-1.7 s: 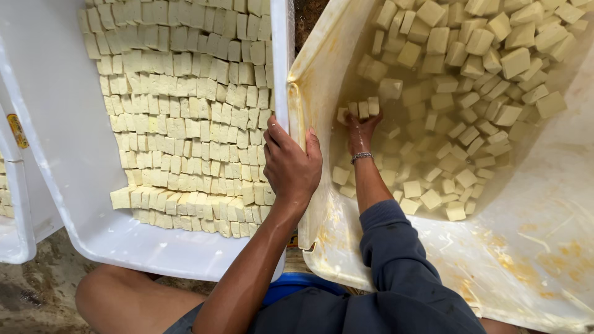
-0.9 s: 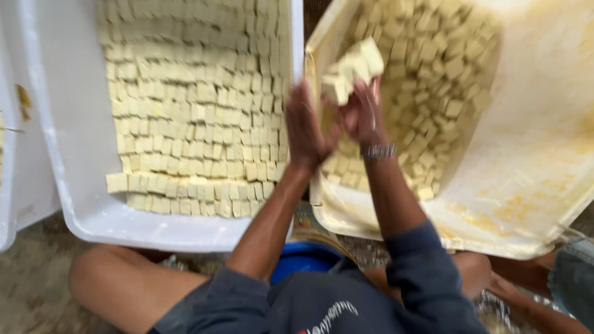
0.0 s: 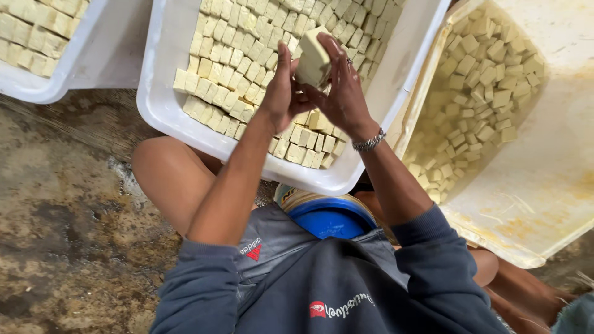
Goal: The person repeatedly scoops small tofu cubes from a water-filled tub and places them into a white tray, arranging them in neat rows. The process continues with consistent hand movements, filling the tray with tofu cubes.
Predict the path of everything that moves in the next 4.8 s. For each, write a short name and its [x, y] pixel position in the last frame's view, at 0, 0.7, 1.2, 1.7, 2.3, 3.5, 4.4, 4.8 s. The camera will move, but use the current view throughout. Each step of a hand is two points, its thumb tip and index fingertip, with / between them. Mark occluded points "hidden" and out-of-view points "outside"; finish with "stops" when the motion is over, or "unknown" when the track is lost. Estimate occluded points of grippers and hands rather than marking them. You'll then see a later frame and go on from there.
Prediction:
bunch of pale tofu cubes: [313, 58] [302, 99] hidden hidden hidden hidden hidden hidden
bunch of pale tofu cubes: hidden hidden hidden hidden hidden [402, 151] [386, 141] [379, 140]
left hand: [278, 54]/[317, 71] [300, 87]/[286, 112] [303, 99]/[283, 103] [431, 70]/[402, 44] [441, 62]/[428, 36] [441, 66]/[434, 38] [438, 66]/[429, 38] [435, 66]/[426, 40]
right hand: [306, 92]/[326, 43] [299, 121]/[304, 107] [300, 122]/[295, 110] [478, 135]/[479, 127] [418, 163]/[426, 156] [403, 161]/[404, 151] [380, 148]/[384, 133] [380, 152]/[375, 138]

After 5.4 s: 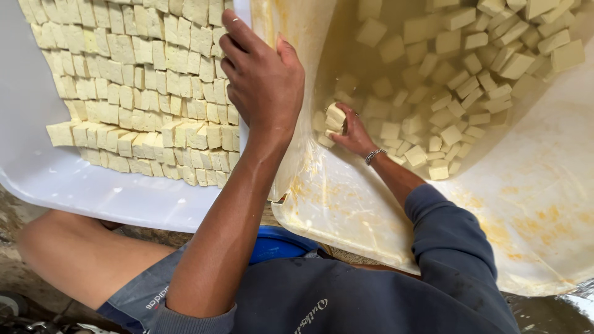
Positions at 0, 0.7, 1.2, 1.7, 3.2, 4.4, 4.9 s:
bunch of pale tofu cubes: [335, 119] [327, 129] [329, 132] [96, 149] hidden hidden hidden
left hand: [280, 39]/[223, 12] [270, 41]/[211, 15] [288, 13]/outside [140, 13]/[165, 26] [67, 99]/[79, 103] outside outside
right hand: [331, 134]/[337, 101] [319, 144]/[338, 108] [320, 145]/[337, 113] [103, 196]/[82, 91] [44, 123]/[46, 91] [380, 95]/[400, 91] [408, 18]/[427, 4]

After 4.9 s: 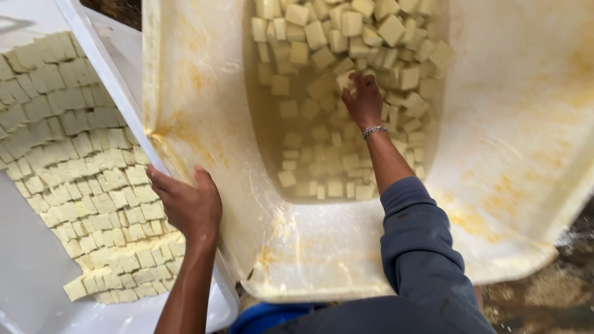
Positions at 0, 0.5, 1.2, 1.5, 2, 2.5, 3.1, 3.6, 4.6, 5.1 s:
bunch of pale tofu cubes: [347, 82] [346, 77] [318, 74] [311, 77] [285, 103] [287, 108] [133, 323] outside outside outside
left hand: [199, 167]/[142, 165] [206, 164]/[154, 161] [204, 161]/[150, 158] [202, 162]/[150, 158] [199, 162]/[146, 157] [203, 168]/[151, 159] outside/[84, 271] outside outside outside
right hand: [344, 91]/[352, 78] [340, 90]/[349, 71] [314, 90]/[318, 69] [312, 95]/[309, 72] [296, 122]/[284, 103] [280, 115]/[294, 88] [148, 328]/[132, 321] outside outside [91, 316]/[76, 296]

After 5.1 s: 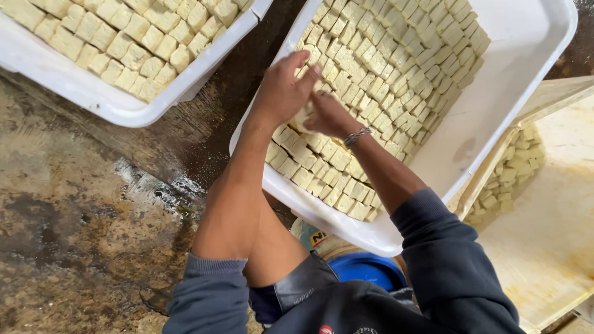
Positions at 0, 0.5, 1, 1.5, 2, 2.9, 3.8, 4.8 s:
bunch of pale tofu cubes: hidden hidden hidden hidden hidden [421, 174] [450, 250] [277, 101]
left hand: [319, 68]/[309, 55] [325, 75]/[300, 97] [329, 85]/[294, 103] [314, 105]/[291, 95] [332, 203]/[322, 191] [347, 203]/[343, 194] [428, 240]/[433, 219] [145, 90]/[163, 74]
right hand: [307, 124]/[304, 96] [293, 127]/[290, 119] [296, 117]/[297, 111] [481, 198]/[493, 185] [435, 191]/[442, 177] [419, 174]/[425, 167] [452, 264]/[474, 252] [272, 112]/[285, 95]

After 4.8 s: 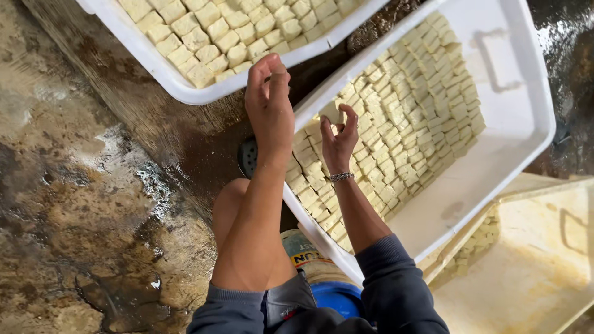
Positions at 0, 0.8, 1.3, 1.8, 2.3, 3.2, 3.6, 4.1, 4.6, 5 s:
bunch of pale tofu cubes: hidden hidden hidden hidden hidden hidden [411, 251] [408, 247] [404, 226] [414, 224]
left hand: [278, 66]/[282, 57] [293, 75]/[298, 70] [312, 71]/[314, 63] [323, 71]/[325, 64] [357, 80]/[353, 71] [464, 200]/[472, 180] [457, 202]/[472, 185] [457, 203]/[473, 188] [458, 208]/[476, 191] [460, 208]/[476, 190]
right hand: [325, 119]/[340, 108] [300, 122]/[302, 117] [293, 137]/[301, 125] [299, 134]/[305, 135] [332, 147]/[351, 129] [429, 273]/[429, 269] [406, 252]/[409, 256] [402, 244]/[412, 247] [396, 225]/[409, 226] [404, 224]/[420, 226]

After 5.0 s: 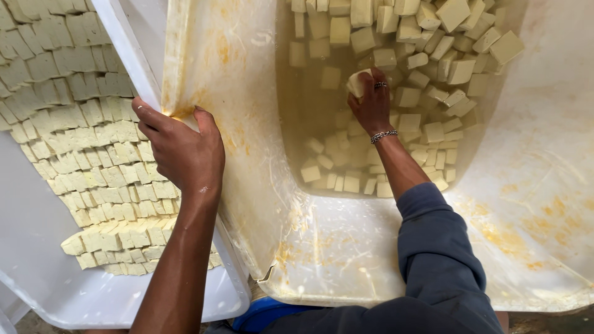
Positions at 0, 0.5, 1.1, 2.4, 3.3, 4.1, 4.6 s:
bunch of pale tofu cubes: [359, 83] [333, 76] [332, 79] [194, 210] hidden hidden hidden
bunch of pale tofu cubes: hidden hidden hidden hidden hidden [440, 125] [418, 117]
left hand: [199, 113]/[133, 101] [201, 108]/[134, 93] [207, 110]/[134, 96] [148, 213]/[186, 211] [147, 186]/[150, 161] [182, 152]/[101, 146] [186, 157]/[104, 147]
right hand: [352, 96]/[363, 75] [338, 92]/[329, 70] [324, 92]/[341, 59] [221, 224]/[212, 206] [330, 219]/[319, 204] [432, 136]/[446, 121] [408, 127]/[422, 114]

